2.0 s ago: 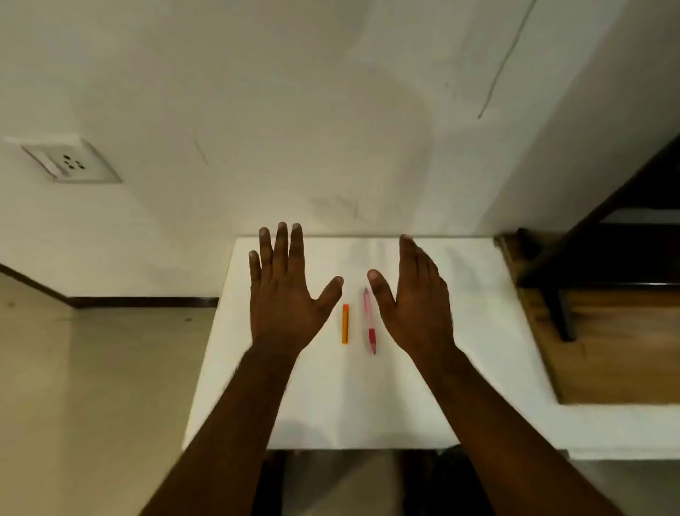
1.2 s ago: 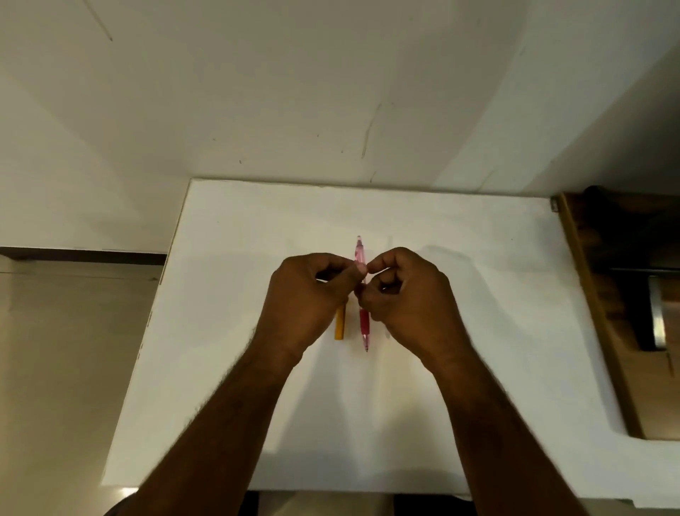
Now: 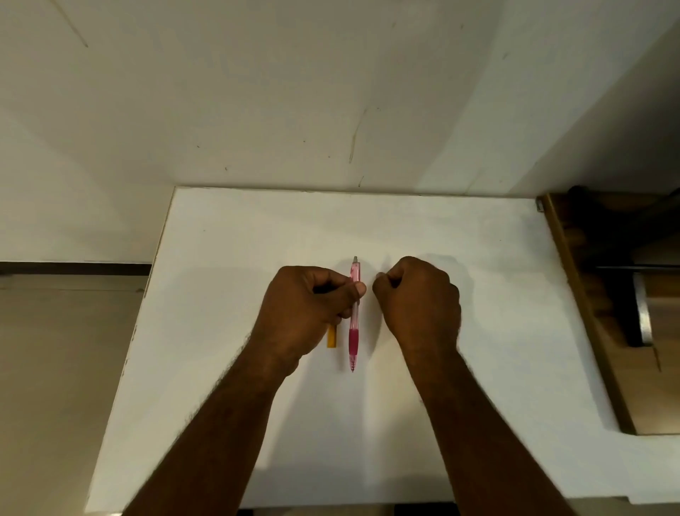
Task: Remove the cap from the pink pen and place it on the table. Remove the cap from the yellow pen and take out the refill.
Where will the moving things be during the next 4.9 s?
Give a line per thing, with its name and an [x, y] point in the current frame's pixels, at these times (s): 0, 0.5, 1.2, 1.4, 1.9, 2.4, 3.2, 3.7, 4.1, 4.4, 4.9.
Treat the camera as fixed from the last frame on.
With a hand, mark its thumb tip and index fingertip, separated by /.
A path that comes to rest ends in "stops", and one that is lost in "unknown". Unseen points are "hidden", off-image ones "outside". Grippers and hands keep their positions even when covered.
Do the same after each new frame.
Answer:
pink mechanical pencil: [355, 314] [358, 322] [357, 328] [354, 325] [366, 319] stops
yellow lead case: [331, 333] [331, 333] [331, 333] [331, 333] [331, 333] [327, 302] [302, 283] [312, 283] [303, 280] [304, 278] [309, 274]
tiny eraser plug: [355, 260] [368, 267] [387, 277] [392, 280] stops
small orange cap: hidden hidden hidden hidden hidden [337, 293] [326, 305] [319, 314] stops
left hand: [363, 280]/[359, 291] [367, 286]/[364, 298] [372, 295]/[366, 307] [366, 291]/[361, 305] [338, 280]/[315, 294] [339, 302]/[319, 305] [320, 286]/[306, 284] [333, 285]/[319, 281] [330, 285]/[329, 271] [331, 282]/[329, 267] [328, 276]/[326, 262]
right hand: [383, 270]/[391, 283] [365, 255]/[365, 272] [392, 267]/[403, 284] [398, 259]/[406, 277] [353, 319]/[370, 324] [360, 273]/[372, 284] [323, 305]/[321, 301] [340, 268]/[334, 268] [343, 272]/[335, 268] [342, 272]/[334, 268] [358, 256]/[352, 249]

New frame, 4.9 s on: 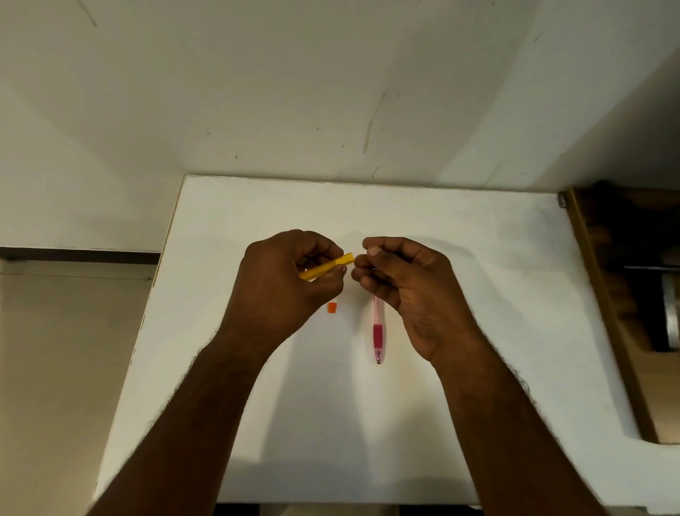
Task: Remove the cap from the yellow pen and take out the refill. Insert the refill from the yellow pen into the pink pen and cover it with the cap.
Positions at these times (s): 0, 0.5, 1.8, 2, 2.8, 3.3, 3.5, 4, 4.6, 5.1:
pink mechanical pencil: [378, 315] [378, 315] [378, 315] [378, 315] [378, 315] [378, 315] [378, 315] [357, 268] [353, 259] [349, 252]
yellow lead case: [325, 267] [326, 267] [315, 275] [314, 281] [319, 279] stops
thin pencil lead refill: hidden hidden [379, 233] [374, 236] [364, 241] [429, 227] [427, 228] [417, 221] [412, 218] hidden
left hand: [341, 269]/[339, 255] [340, 272]/[341, 256] [327, 274]/[325, 263] [320, 280]/[319, 272] [344, 256]/[341, 258] [405, 296]/[366, 299] [407, 306]/[367, 307] [362, 273]/[345, 273] [354, 263]/[347, 257] [344, 258]/[346, 252]
right hand: [373, 250]/[366, 242] [361, 259]/[359, 250] [409, 221]/[435, 207] [402, 225]/[427, 211] [374, 235]/[388, 227] [435, 222]/[429, 230] [432, 223]/[427, 233] [428, 212]/[417, 220] [429, 208]/[417, 218] [403, 216]/[395, 227]

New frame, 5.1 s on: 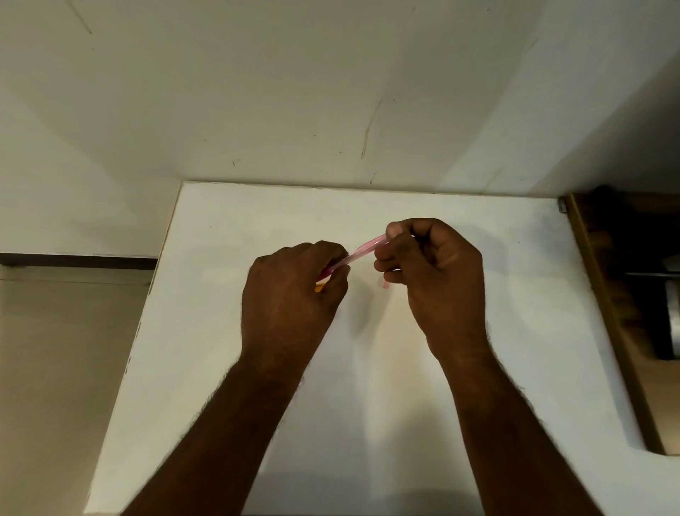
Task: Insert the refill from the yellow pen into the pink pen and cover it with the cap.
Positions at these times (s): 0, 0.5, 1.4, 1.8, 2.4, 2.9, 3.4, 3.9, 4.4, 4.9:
pink mechanical pencil: [345, 261] [346, 259] [347, 263] [347, 263] [345, 265] [346, 263] [344, 265] [347, 266] [354, 264] [380, 293]
small translucent pink cap: [386, 283] [386, 283] [386, 283] [386, 283] [386, 283] [394, 267] [402, 250] [394, 241] [397, 232] [378, 241]
tiny eraser plug: hidden hidden [394, 235] [392, 235] [390, 252] [390, 241] [388, 241] hidden hidden hidden
right hand: [401, 224]/[393, 234] [412, 271]/[410, 271] [405, 234]/[400, 231] [401, 236]/[394, 233] [405, 244]/[395, 251] [385, 264]/[391, 260] [409, 249]/[401, 241] [400, 243]/[398, 234] [395, 245]/[392, 225] [365, 272]/[387, 261]

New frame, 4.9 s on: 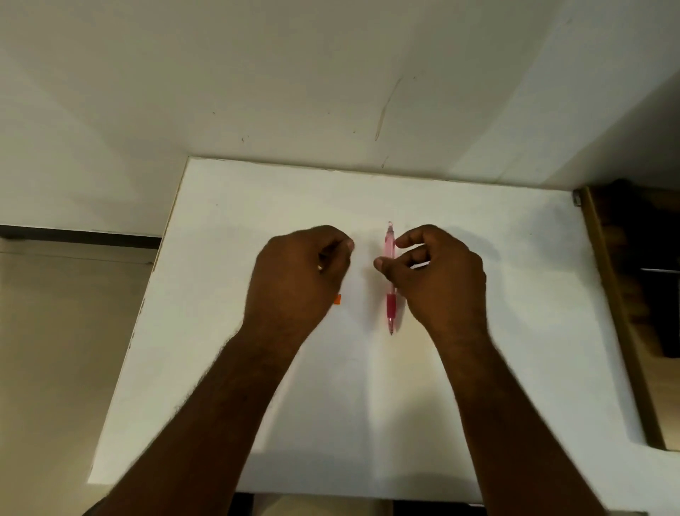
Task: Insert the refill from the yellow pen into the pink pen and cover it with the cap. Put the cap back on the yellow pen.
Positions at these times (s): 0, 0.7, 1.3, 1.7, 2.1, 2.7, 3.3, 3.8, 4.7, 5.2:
pink mechanical pencil: [391, 279] [392, 293] [392, 293] [392, 293] [392, 293] [389, 287] [430, 248] [436, 246] [433, 249] [431, 248]
yellow lead case: [327, 270] [327, 270] [325, 271] [346, 263] [344, 263] [340, 279] [346, 279] [346, 279] hidden hidden
small translucent pink cap: [390, 226] [382, 240] [382, 240] [383, 240] [383, 240] [384, 240] [476, 206] [484, 211] [478, 216] [478, 208]
small orange cap: [338, 299] [336, 297] [358, 270] [375, 250] [369, 253] [354, 271] stops
left hand: [348, 239]/[351, 247] [317, 248]/[316, 249] [328, 272]/[324, 262] [358, 264]/[355, 257] [357, 265]/[354, 257] [348, 277]/[338, 269] [351, 244]/[344, 230] [347, 245]/[346, 234] [352, 251]/[354, 239] [354, 250]/[355, 238]
right hand: [375, 256]/[398, 246] [331, 289]/[336, 281] [366, 258]/[377, 255] [377, 251]/[379, 241] [371, 254]/[374, 245] [374, 267]/[396, 249] [483, 204]/[435, 228] [483, 205]/[450, 240] [472, 204]/[451, 242] [470, 203]/[442, 242]

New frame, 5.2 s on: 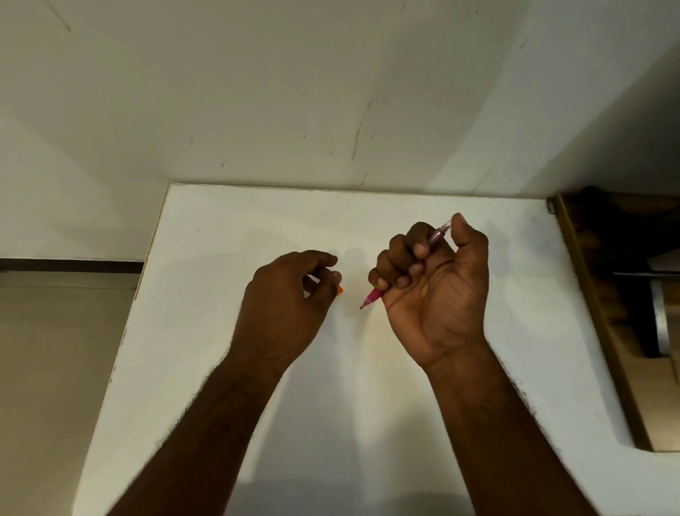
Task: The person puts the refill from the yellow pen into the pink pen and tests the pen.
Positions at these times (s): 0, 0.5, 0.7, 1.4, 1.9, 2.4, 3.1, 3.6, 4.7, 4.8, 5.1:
left hand: [335, 270]/[336, 257] [336, 273]/[337, 259] [336, 274]/[337, 260] [338, 276]/[338, 263] [339, 277]/[339, 264] [338, 276]/[337, 264] [339, 277]/[337, 264] [340, 276]/[339, 264] [342, 279]/[340, 268] stops

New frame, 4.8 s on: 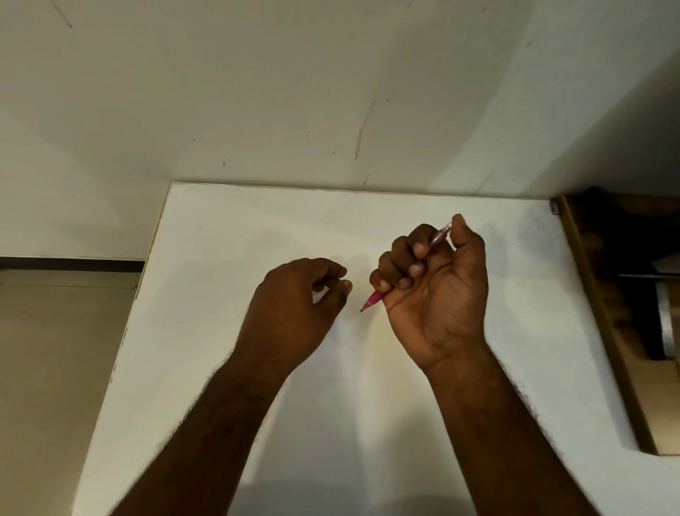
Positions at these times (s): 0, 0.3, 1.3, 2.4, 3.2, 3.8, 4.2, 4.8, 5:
pink mechanical pencil: [407, 267] [404, 267] [406, 267] [407, 266] [402, 262] [400, 263] [409, 262] [423, 267] [421, 267]
small translucent pink cap: [449, 226] [445, 226] [446, 230] [450, 225] hidden hidden [446, 226] [471, 236] [471, 236]
right hand: [445, 220]/[417, 258] [440, 220]/[411, 260] [443, 221]/[418, 259] [445, 218]/[417, 257] [415, 220]/[385, 263] [418, 227]/[392, 268] [444, 217]/[415, 255] [469, 227]/[450, 253] [467, 227]/[450, 254]

